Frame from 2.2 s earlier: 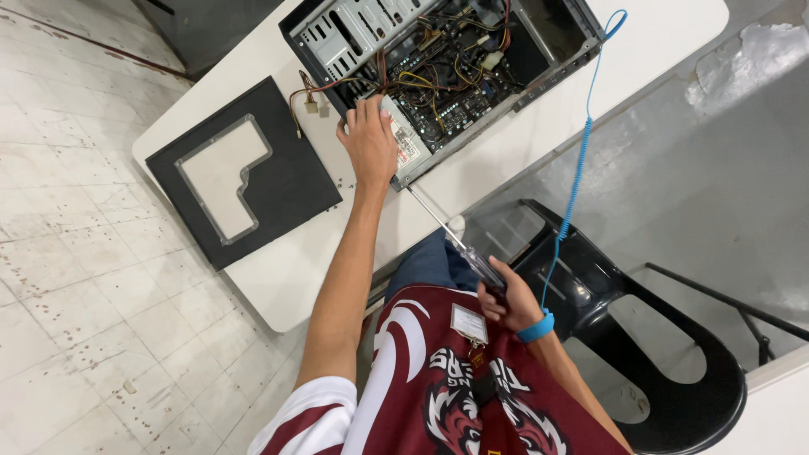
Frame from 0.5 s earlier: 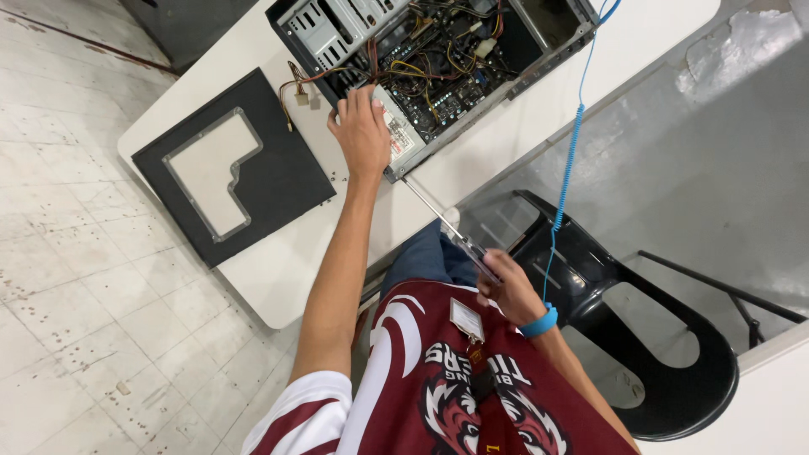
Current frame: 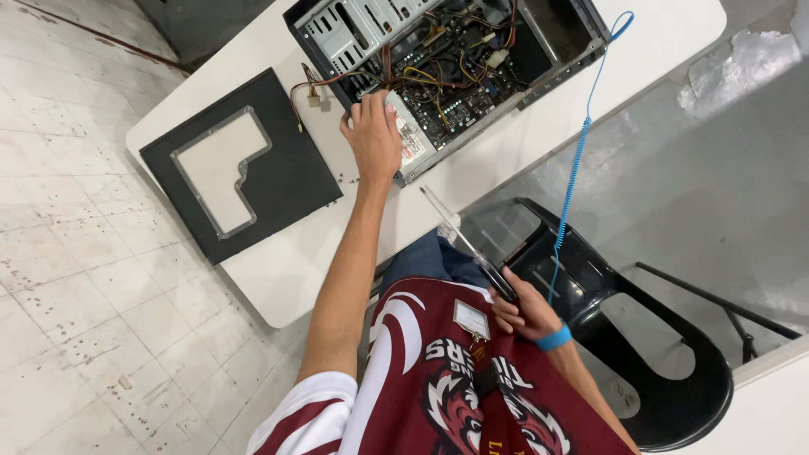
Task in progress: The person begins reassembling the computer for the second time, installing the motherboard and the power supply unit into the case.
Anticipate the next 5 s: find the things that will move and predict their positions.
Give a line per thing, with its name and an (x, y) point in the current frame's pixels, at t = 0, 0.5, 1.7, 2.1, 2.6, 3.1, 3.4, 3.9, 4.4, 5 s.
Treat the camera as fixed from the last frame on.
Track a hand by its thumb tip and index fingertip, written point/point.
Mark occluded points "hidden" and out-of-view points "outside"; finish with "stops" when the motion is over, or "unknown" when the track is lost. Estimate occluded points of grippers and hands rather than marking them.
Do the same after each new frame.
long screwdriver with dark handle: (471, 249) (470, 237) (494, 213) (489, 209) (501, 196) (504, 193) (503, 192) (499, 204) (468, 217) (464, 240)
small metal screw: hidden hidden (360, 220) (406, 211) (406, 203) (404, 200) (404, 199) (406, 193) (412, 193) (406, 196)
left hand: (389, 105)/(388, 94) (311, 171)/(318, 169) (363, 211)/(361, 210) (411, 202)/(411, 201) (406, 199)/(407, 196) (404, 196)/(405, 194) (406, 195)/(405, 194) (409, 192)/(407, 194) stops
right hand: (501, 267)/(487, 294) (495, 259)/(504, 276) (526, 221)/(527, 209) (519, 210)/(517, 209) (529, 205)/(524, 203) (533, 202)/(529, 201) (530, 201)/(528, 200) (523, 215)/(530, 212) (492, 235)/(505, 241) (479, 259)/(492, 267)

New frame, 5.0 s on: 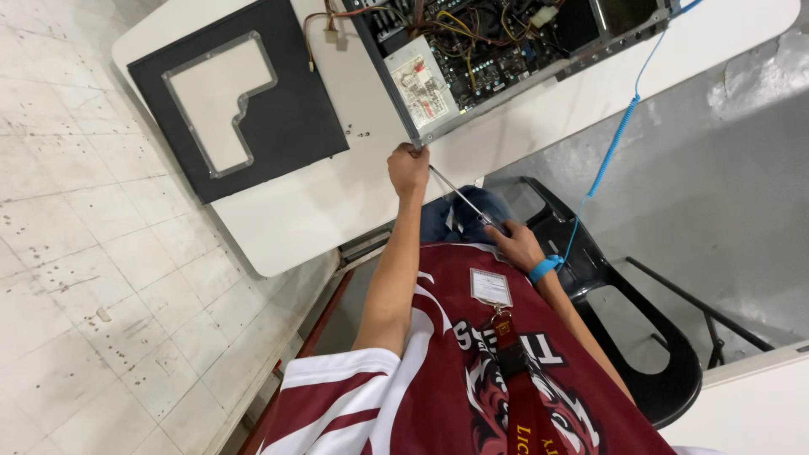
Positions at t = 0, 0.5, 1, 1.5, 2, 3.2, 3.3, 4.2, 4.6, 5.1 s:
long screwdriver with dark handle: (471, 206) (469, 197) (462, 199) (460, 198) (461, 198) (468, 197) (464, 196) (460, 195) (453, 196) (451, 196)
small metal screw: (417, 149) (390, 126) (390, 126) (390, 126) (390, 126) (390, 126) (390, 126) hidden hidden hidden
small metal screw: hidden (363, 137) (389, 160) (409, 160) (413, 161) (430, 150) (427, 149) (423, 143) stops
left hand: (424, 147)/(420, 151) (363, 140)/(358, 130) (399, 158)/(395, 157) (405, 163)/(410, 153) (408, 162)/(414, 155) (428, 159)/(431, 157) (431, 158)/(437, 160) (430, 153)/(436, 153) (427, 151)/(428, 154) (434, 166)/(440, 164)
right hand: (484, 228)/(495, 238) (483, 220)/(494, 233) (480, 215)/(489, 230) (479, 213)/(489, 224) (480, 215)/(490, 225) (484, 213)/(485, 233) (481, 212)/(481, 231) (476, 203)/(472, 237) (470, 213)/(466, 225) (467, 210)/(461, 222)

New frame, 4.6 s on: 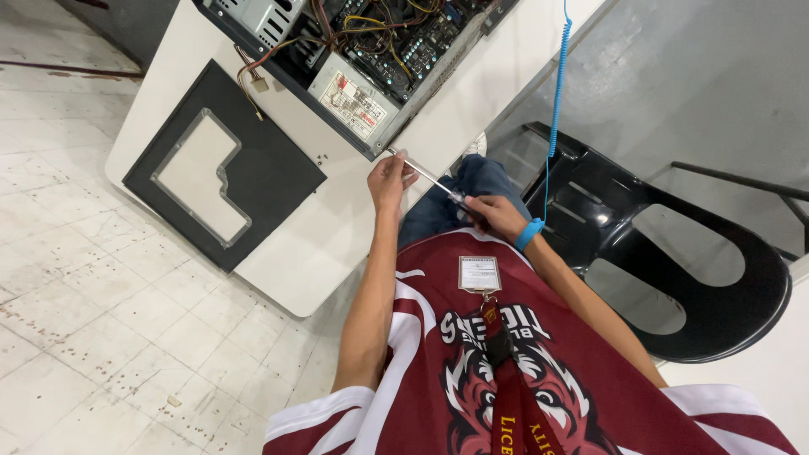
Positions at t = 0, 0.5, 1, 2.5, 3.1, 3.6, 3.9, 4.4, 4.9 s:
left hand: (401, 154)/(404, 155) (412, 166)/(417, 161) (412, 163)/(416, 159) (408, 160)/(411, 161) (401, 161)/(410, 155) (335, 134)/(346, 134) (363, 134)/(354, 136) (365, 132)/(359, 134) (355, 136)/(351, 133)
right hand: (462, 198)/(464, 210) (459, 197)/(459, 209) (456, 195)/(461, 203) (453, 215)/(459, 206) (452, 217)/(462, 204) (455, 213)/(466, 199) (452, 213)/(461, 200) (454, 208)/(456, 208) (464, 194)/(462, 214)

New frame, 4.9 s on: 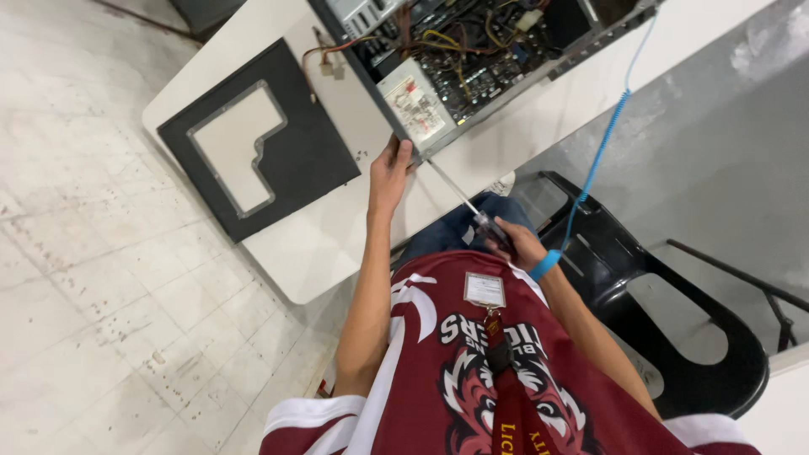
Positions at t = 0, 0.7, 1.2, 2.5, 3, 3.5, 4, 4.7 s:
long screwdriver with dark handle: (471, 207) (486, 213) (490, 214) (482, 214) (492, 221) (499, 217) (497, 199) (492, 191)
small metal screw: hidden (359, 161) (359, 159) (421, 181) (435, 184) (448, 171) (461, 148) (462, 137)
left hand: (411, 135)/(401, 133) (358, 171)/(353, 166) (362, 163)/(360, 162) (417, 180)/(421, 171) (430, 183)/(437, 176) (452, 177)/(450, 160) (477, 171)/(479, 172) (474, 158)/(479, 158)
right hand: (491, 216)/(484, 234) (500, 236)/(507, 243) (500, 236)/(507, 239) (510, 233)/(511, 237) (521, 233)/(521, 253) (521, 234)/(518, 251) (514, 214)/(505, 221) (509, 203)/(499, 207)

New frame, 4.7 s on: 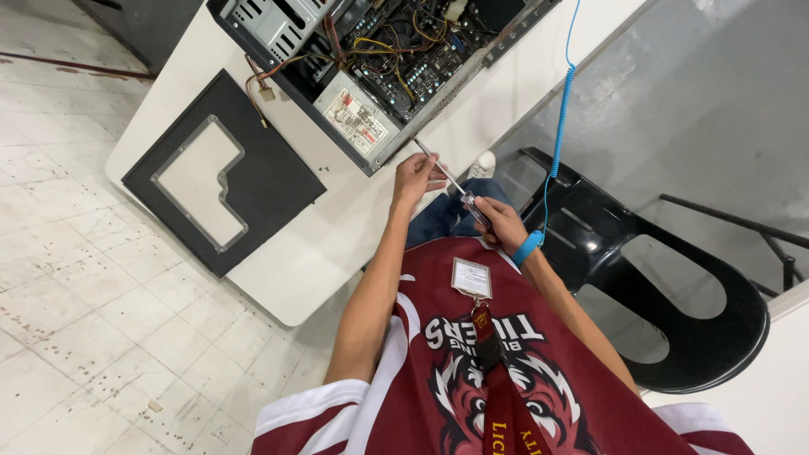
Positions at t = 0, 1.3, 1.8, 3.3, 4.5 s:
left hand: (433, 157)/(438, 155) (430, 151)/(436, 150) (429, 151)/(434, 150) (395, 179)/(405, 173) (432, 159)/(441, 155)

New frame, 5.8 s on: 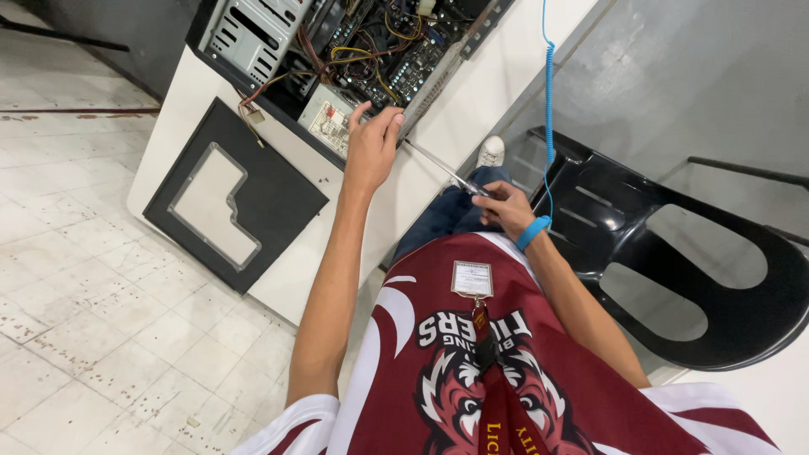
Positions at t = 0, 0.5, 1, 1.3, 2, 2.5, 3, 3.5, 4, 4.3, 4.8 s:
long screwdriver with dark handle: (454, 176) (453, 174) (453, 179) (457, 179) (458, 178) (457, 178) (458, 180) (459, 178) (471, 188) (486, 194) (497, 202)
left hand: (401, 115)/(406, 116) (352, 110)/(319, 86) (354, 111)/(325, 87) (352, 110)/(324, 87) (351, 112)/(324, 88) (351, 109)/(325, 87) (352, 112)/(325, 90) (350, 110)/(323, 90) (343, 118)/(326, 96) (314, 203)/(318, 200) (357, 172)/(358, 171)
right hand: (470, 199)/(478, 193) (471, 204)/(487, 185) (477, 183)/(471, 205) (482, 200)/(489, 199) (492, 187)/(482, 208) (487, 185)/(479, 212) (482, 207)/(492, 195) (487, 190)/(492, 199) (501, 195)/(506, 214) (502, 219)/(515, 208) (511, 223)/(520, 213)

